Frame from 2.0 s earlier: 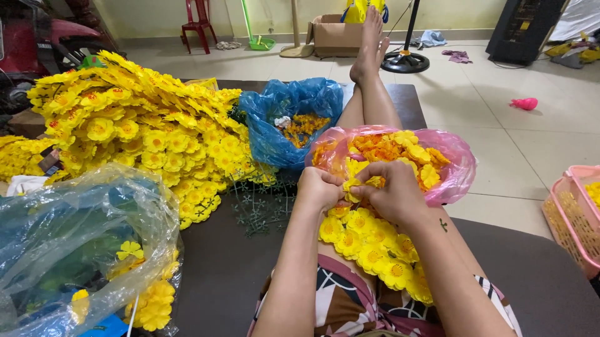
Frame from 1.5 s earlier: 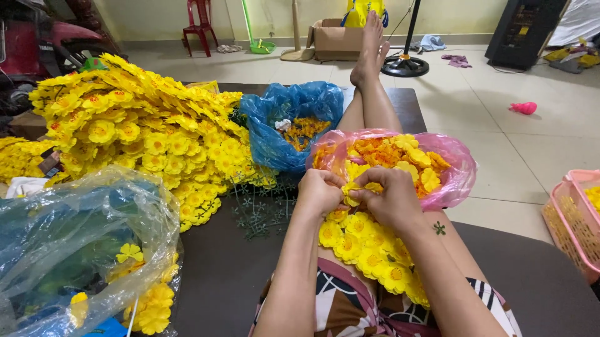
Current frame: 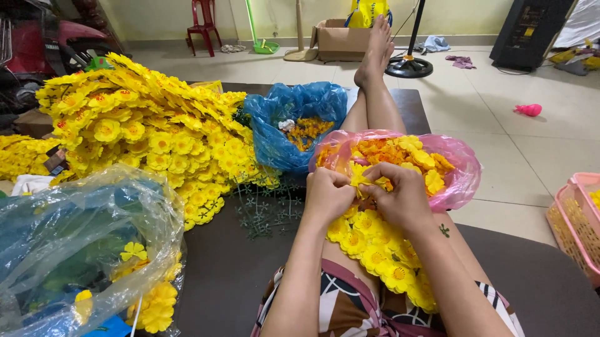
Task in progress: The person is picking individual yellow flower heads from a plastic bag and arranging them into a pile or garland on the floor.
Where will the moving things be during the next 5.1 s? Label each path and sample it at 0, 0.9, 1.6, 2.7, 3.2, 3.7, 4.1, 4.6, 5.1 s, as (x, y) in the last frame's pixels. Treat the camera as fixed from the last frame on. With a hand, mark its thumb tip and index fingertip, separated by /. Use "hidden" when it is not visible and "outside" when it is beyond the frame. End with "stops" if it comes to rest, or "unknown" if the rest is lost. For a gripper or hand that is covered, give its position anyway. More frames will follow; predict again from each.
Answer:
yellow flower head: (357, 178) (354, 187) (355, 191) (358, 188) (359, 184) (361, 179) (360, 179) stops
left hand: (353, 193)/(355, 191) (345, 193)/(349, 188) (344, 194)/(352, 192) (351, 190)/(354, 180) (351, 189)/(352, 176) (355, 182)/(352, 177) (350, 183)/(352, 175) stops

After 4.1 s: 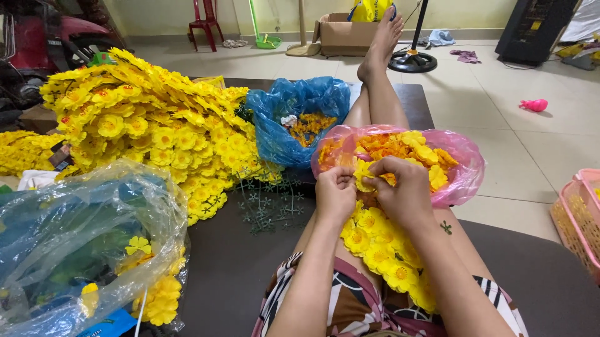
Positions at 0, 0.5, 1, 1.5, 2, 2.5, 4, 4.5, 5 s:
sprig of yellow artificial flowers: (384, 249) (384, 248) (380, 252) (381, 250) (383, 251) (388, 253) (390, 269) (390, 266) (386, 272)
yellow flower head: (364, 176) (363, 173) (362, 172) (361, 182) (367, 173) (366, 176) (362, 222) (362, 220) (355, 220)
left hand: (353, 181)/(355, 172) (354, 178)/(359, 169) (352, 179)/(360, 173) (349, 180)/(356, 174) (359, 180)/(358, 173) (357, 182)/(363, 174) (378, 232)/(370, 197) (323, 234)/(326, 216) (369, 239)/(371, 219)
right hand: (373, 180)/(370, 177) (368, 177)/(371, 174) (366, 181)/(367, 178) (368, 183)/(365, 181) (376, 180)/(373, 175) (372, 181)/(372, 178) (360, 219)/(361, 215) (354, 217)/(355, 212) (350, 217)/(350, 212)

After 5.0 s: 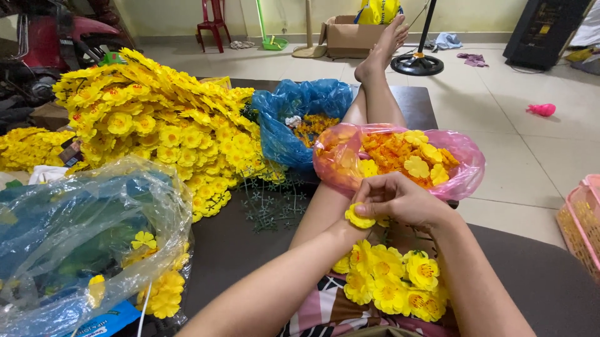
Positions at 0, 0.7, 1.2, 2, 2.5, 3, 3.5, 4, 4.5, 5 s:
sprig of yellow artificial flowers: (390, 270) (380, 249) (383, 236) (395, 268) stops
yellow flower head: (360, 216) (356, 188) (337, 191) hidden hidden hidden hidden hidden hidden hidden
left hand: (373, 236)/(376, 217) (361, 198)/(361, 187) (335, 201)/(336, 200) (369, 155)/(371, 151) (382, 193)/(381, 185) (386, 185)/(380, 181) (379, 170)/(383, 171) (385, 167)/(387, 165) (379, 167)/(382, 166) (375, 166)/(376, 163)
right hand: (355, 213)/(355, 209) (369, 182)/(369, 165) (396, 189)/(391, 190) (412, 178)/(401, 171) (403, 186)/(399, 182) (415, 165)/(416, 162) (403, 169)/(394, 164) (397, 167)/(395, 163) (401, 170)/(401, 169) (402, 171)/(407, 165)

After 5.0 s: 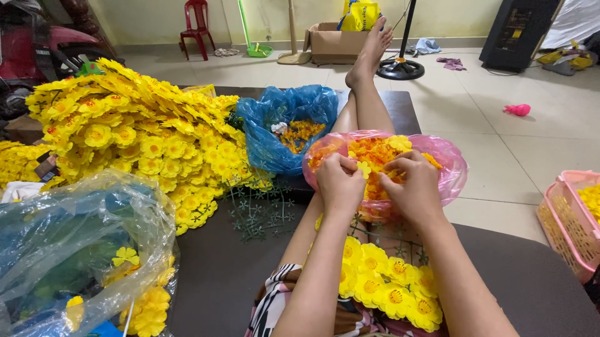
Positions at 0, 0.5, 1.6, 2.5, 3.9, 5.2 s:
yellow fabric petal piece: (364, 169) (360, 169) (367, 166) (376, 166) (370, 161) (363, 163)
left hand: (357, 174)/(357, 170) (359, 164)/(355, 160) (361, 160)/(364, 161) (374, 162)/(363, 160) (363, 157)/(361, 156) (360, 160)/(365, 157)
right hand: (383, 177)/(388, 171) (383, 178)/(382, 168) (377, 163)/(375, 161) (383, 159)/(377, 163) (385, 157)/(377, 154) (361, 170)/(369, 163)

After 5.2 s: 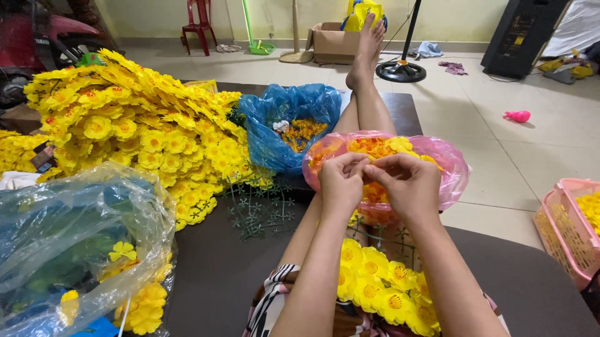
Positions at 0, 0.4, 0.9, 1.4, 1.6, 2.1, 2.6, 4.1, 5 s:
yellow fabric petal piece: (367, 163) (439, 238) (438, 239) (436, 240) (441, 245) (376, 167) (377, 158) hidden hidden
stack of yellow fabric petals: hidden hidden hidden hidden hidden hidden hidden (439, 173) (433, 152)
left hand: (365, 160)/(369, 156) (357, 162)/(359, 157) (363, 167)/(371, 164) (425, 256)/(439, 229) (431, 242)/(430, 239) (369, 164)/(373, 162) (366, 155)/(369, 152) (393, 177)/(396, 175) (389, 165)/(386, 158)
right hand: (366, 169)/(374, 163) (365, 170)/(372, 163) (368, 166)/(386, 152) (421, 168)/(421, 166) (427, 163)/(424, 162) (411, 155)/(410, 139) (380, 169)/(382, 159) (417, 175)/(440, 163) (424, 159)/(450, 149)

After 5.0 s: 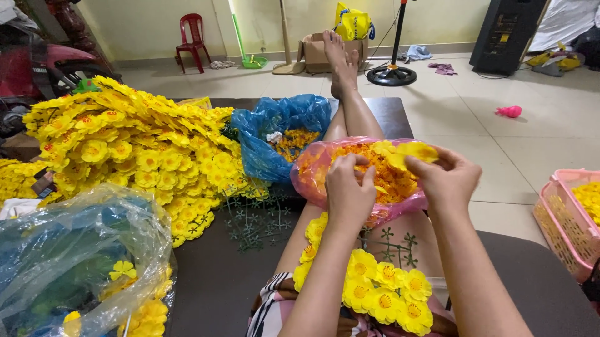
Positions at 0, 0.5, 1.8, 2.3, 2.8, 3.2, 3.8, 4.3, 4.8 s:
stack of yellow fabric petals: (413, 154) (373, 165) (373, 167) (373, 165) (376, 168) (395, 167) (386, 149) (366, 160) (372, 156)
yellow fabric petal piece: hidden hidden (359, 181) (354, 177) (327, 167) (340, 171) stops
left hand: (370, 170)/(367, 164) (363, 168)/(349, 161) (354, 179)/(356, 171) (345, 166)/(343, 170) (321, 162)/(315, 167) (333, 163)/(327, 164) (340, 161)/(332, 160) (335, 159)/(335, 161) (341, 169)/(336, 157)
right hand: (405, 161)/(430, 150) (362, 180)/(376, 157) (366, 182)/(379, 157) (365, 184)/(379, 158) (372, 180)/(389, 154) (386, 180)/(391, 157) (376, 156)/(386, 136) (366, 164)/(367, 149) (375, 163)/(372, 148)

